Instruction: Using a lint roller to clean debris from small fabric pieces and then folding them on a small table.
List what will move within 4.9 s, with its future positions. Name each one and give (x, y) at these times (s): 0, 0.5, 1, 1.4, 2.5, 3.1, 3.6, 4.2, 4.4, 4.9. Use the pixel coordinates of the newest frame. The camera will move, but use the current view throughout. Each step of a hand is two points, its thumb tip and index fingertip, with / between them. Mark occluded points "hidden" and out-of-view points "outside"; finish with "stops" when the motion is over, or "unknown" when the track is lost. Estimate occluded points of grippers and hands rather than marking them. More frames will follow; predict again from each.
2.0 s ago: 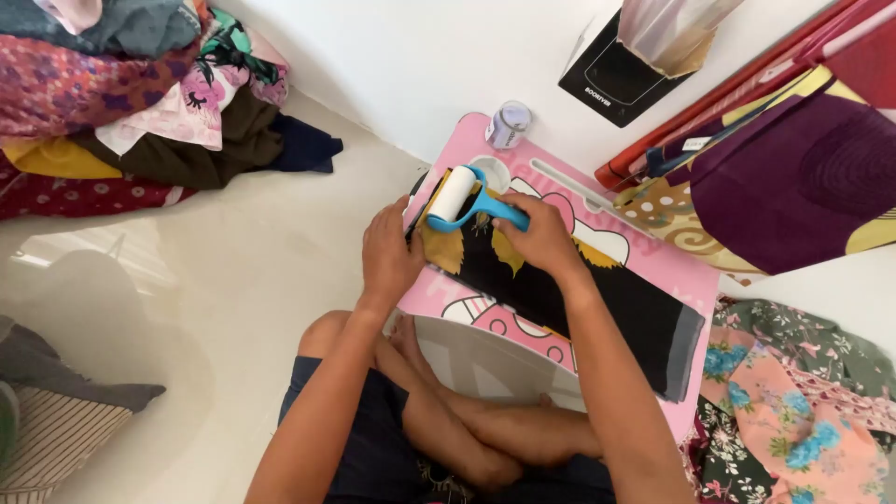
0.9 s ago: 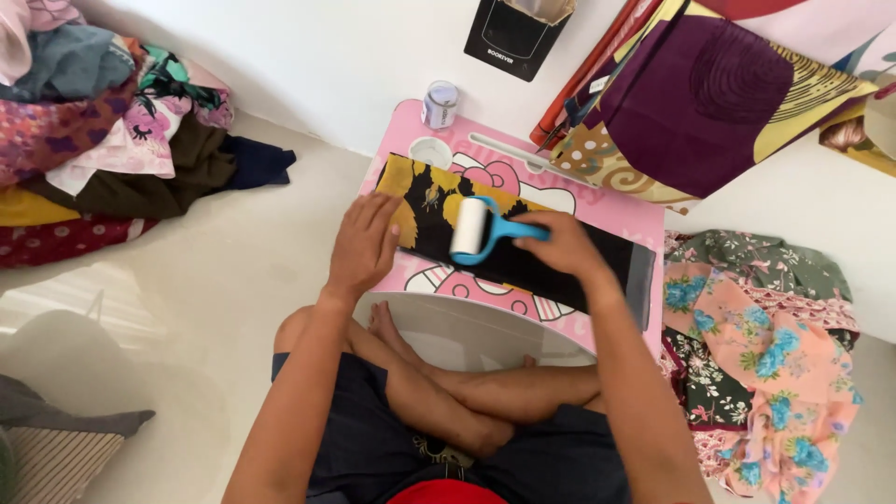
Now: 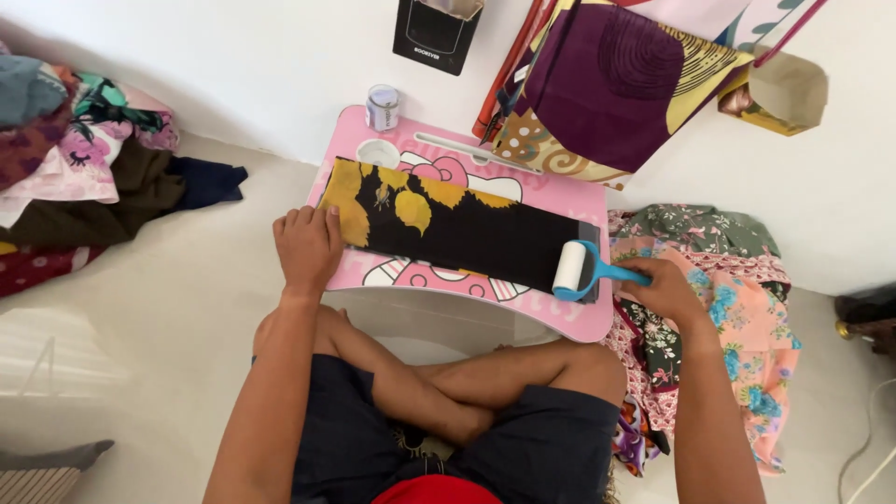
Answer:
blue lint roller with white roll: (589, 272) (411, 209) (346, 169) (438, 191) (387, 220) (603, 279) (552, 216) (496, 248) (391, 230) (461, 245)
left hand: (336, 206)/(331, 223) (298, 203)/(308, 206) (290, 200)/(301, 202) (351, 225)/(346, 216) (314, 227)/(328, 211) (323, 221)/(329, 215) (321, 217)/(319, 215) (310, 227)/(311, 214) stops
right hand: (624, 285)/(616, 267) (441, 227)/(433, 202) (367, 192)/(367, 168) (468, 202)/(459, 183) (415, 234)/(405, 213) (634, 294)/(628, 274) (580, 231)/(578, 211) (525, 266)/(518, 243) (421, 243)/(408, 222) (492, 260)/(482, 240)

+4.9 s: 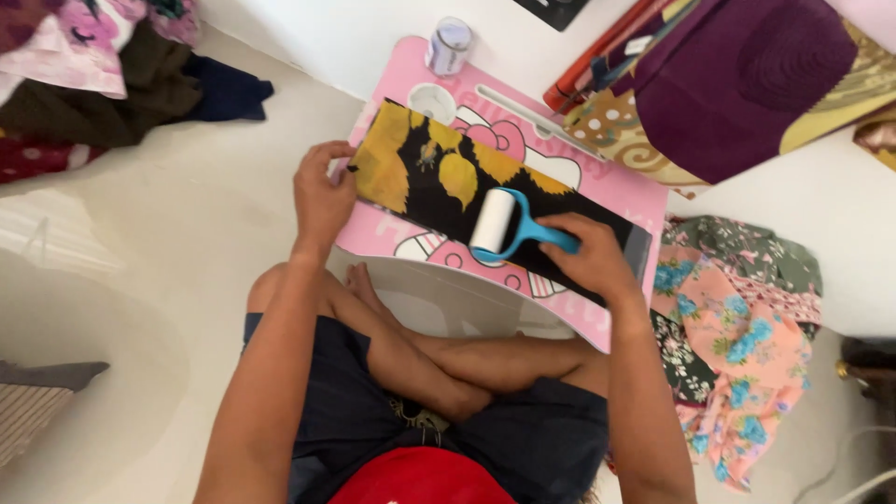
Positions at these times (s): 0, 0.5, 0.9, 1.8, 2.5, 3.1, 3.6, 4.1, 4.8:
blue lint roller with white roll: (514, 227) (642, 294) (480, 193) (451, 210) (367, 162) (409, 133) (380, 112) (460, 146) (644, 236)
left hand: (346, 177)/(356, 157) (460, 261)/(464, 220) (478, 293)/(479, 254) (449, 278)/(467, 254) (457, 279)/(465, 250) (419, 229)/(388, 198) (389, 215)/(365, 192) (413, 170)/(410, 139) (419, 156)/(398, 117)
right hand: (544, 251)/(539, 227) (674, 323)/(679, 298) (513, 218)/(510, 192) (483, 229)/(473, 206) (403, 177)/(390, 152) (439, 149)/(429, 125) (413, 130)/(404, 107) (492, 165)/(486, 140) (676, 259)/(677, 234)

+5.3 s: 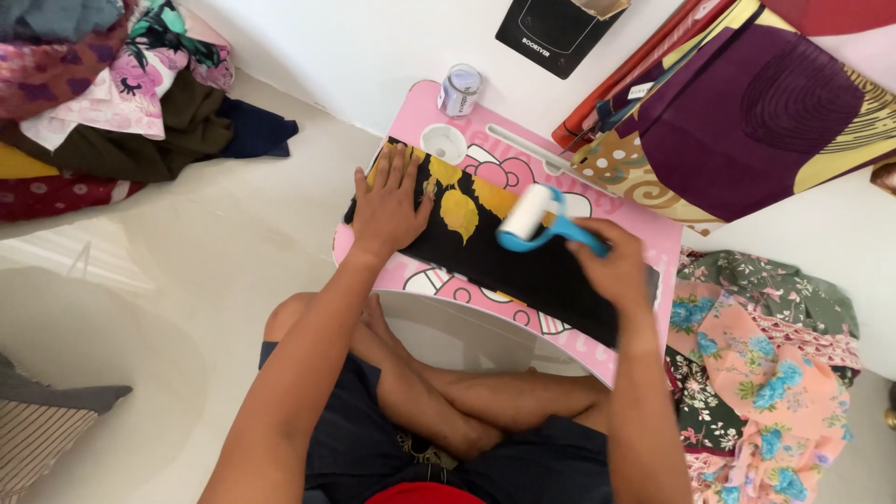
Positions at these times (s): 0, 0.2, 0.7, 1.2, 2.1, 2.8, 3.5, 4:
blue lint roller with white roll: (543, 221) (474, 218) (631, 304) (625, 250) (555, 257) (665, 340) (838, 277) outside
left hand: (430, 193)/(414, 158) (428, 192)/(413, 157) (429, 193)/(412, 158) (432, 192)/(414, 156) (431, 193)/(414, 157) (435, 191)/(417, 155) (415, 201)/(398, 159) (414, 201)/(397, 158)
right hand: (571, 248)/(576, 224) (505, 235)/(499, 212) (661, 329)/(661, 307) (647, 274)/(653, 252) (577, 280)/(578, 257) (688, 368)/(689, 346) (790, 329)/(835, 309) (893, 263)/outside

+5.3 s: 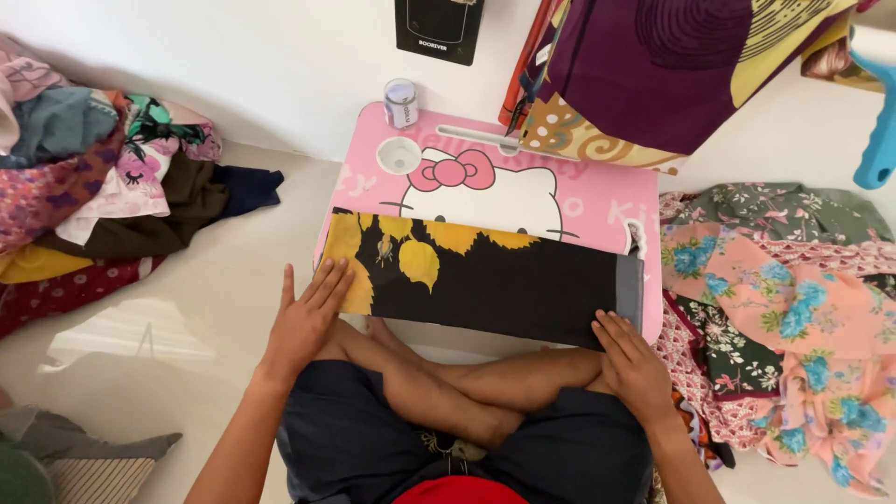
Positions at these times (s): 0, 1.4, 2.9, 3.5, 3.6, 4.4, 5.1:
blue lint roller with white roll: (879, 92) (879, 92) (879, 92) outside outside (608, 240) (552, 229)
black fabric with yellow leaves and gray rose: (482, 277) (487, 249) (478, 247) stops
left hand: (337, 307)/(350, 266) (351, 181)/(338, 190) (370, 217)/(346, 177) (383, 216)/(358, 174) (395, 211)/(364, 177) (395, 210)/(363, 174) (388, 215)/(357, 177)
right hand: (605, 353)/(596, 320) (642, 231)/(638, 219) (680, 240)/(693, 229) (871, 146)/outside (895, 163)/outside (611, 276)/(617, 247) (595, 235)/(574, 221)

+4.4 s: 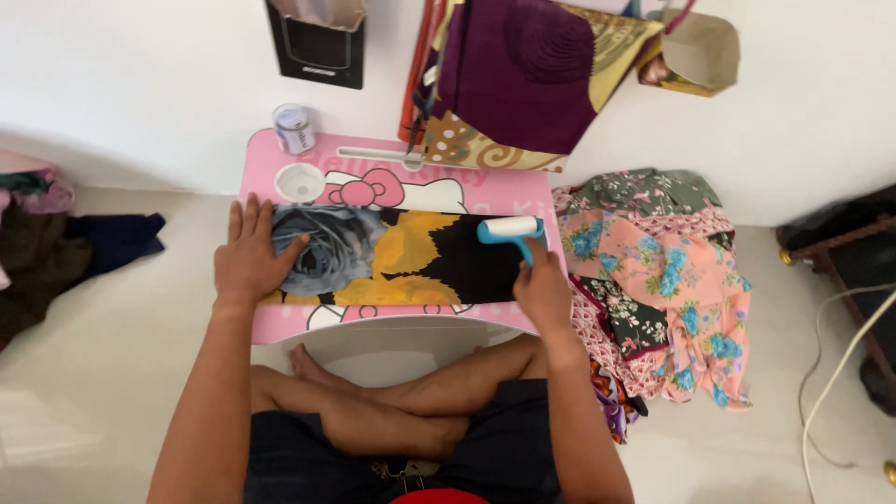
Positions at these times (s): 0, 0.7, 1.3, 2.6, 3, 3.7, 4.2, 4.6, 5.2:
blue lint roller with white roll: (515, 237) (465, 234) (443, 255) (363, 287) (370, 283) (281, 285) (217, 237) (233, 292) (271, 233)
left hand: (309, 236)/(268, 203) (302, 242)/(261, 207) (277, 224)/(238, 200) (233, 278)/(229, 271) (232, 279)/(231, 275) (246, 302)/(232, 291) (228, 303)/(228, 291) (231, 310)/(229, 291) (226, 303)/(196, 272)
right hand: (523, 268)/(524, 242) (504, 234)/(484, 224) (484, 265)/(464, 247) (411, 289)/(386, 273) (419, 289)/(397, 271) (325, 306)/(308, 281) (253, 259)/(248, 232) (272, 320)/(262, 293) (307, 260)/(299, 232)

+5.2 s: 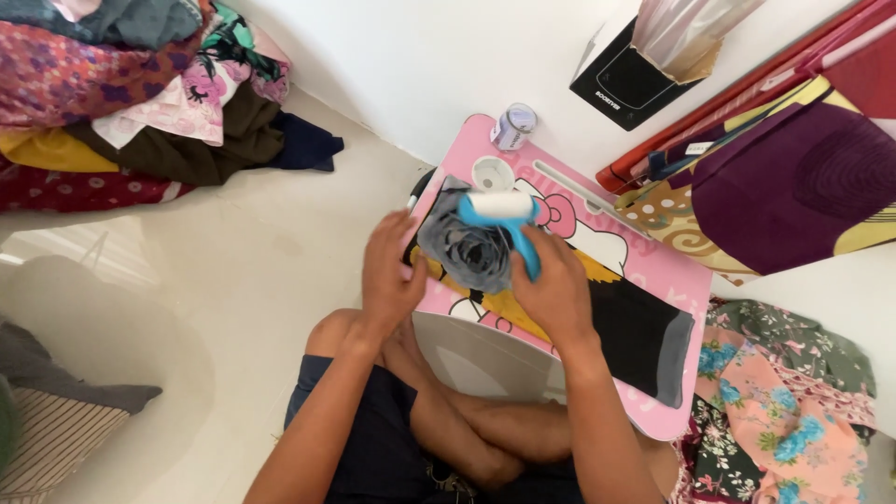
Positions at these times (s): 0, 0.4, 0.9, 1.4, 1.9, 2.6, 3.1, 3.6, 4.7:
blue lint roller with white roll: (505, 220) (524, 224) (538, 228) (680, 300) (667, 307) (645, 299) (641, 310) (617, 320) (601, 274)
left hand: (422, 256)/(418, 219) (475, 235)/(484, 194) (469, 231)/(483, 210) (472, 229)/(484, 211) (474, 233)/(479, 209) (475, 232)/(479, 208) (476, 233)/(480, 208) (471, 232)/(476, 208) (482, 223)/(476, 202)
right hand: (514, 257)/(521, 228) (528, 261)/(536, 234) (577, 243)/(565, 225) (718, 325)/(711, 306) (708, 331)/(703, 309) (680, 321)/(677, 304) (675, 335)/(675, 315) (649, 344)/(646, 327) (633, 299)/(632, 280)

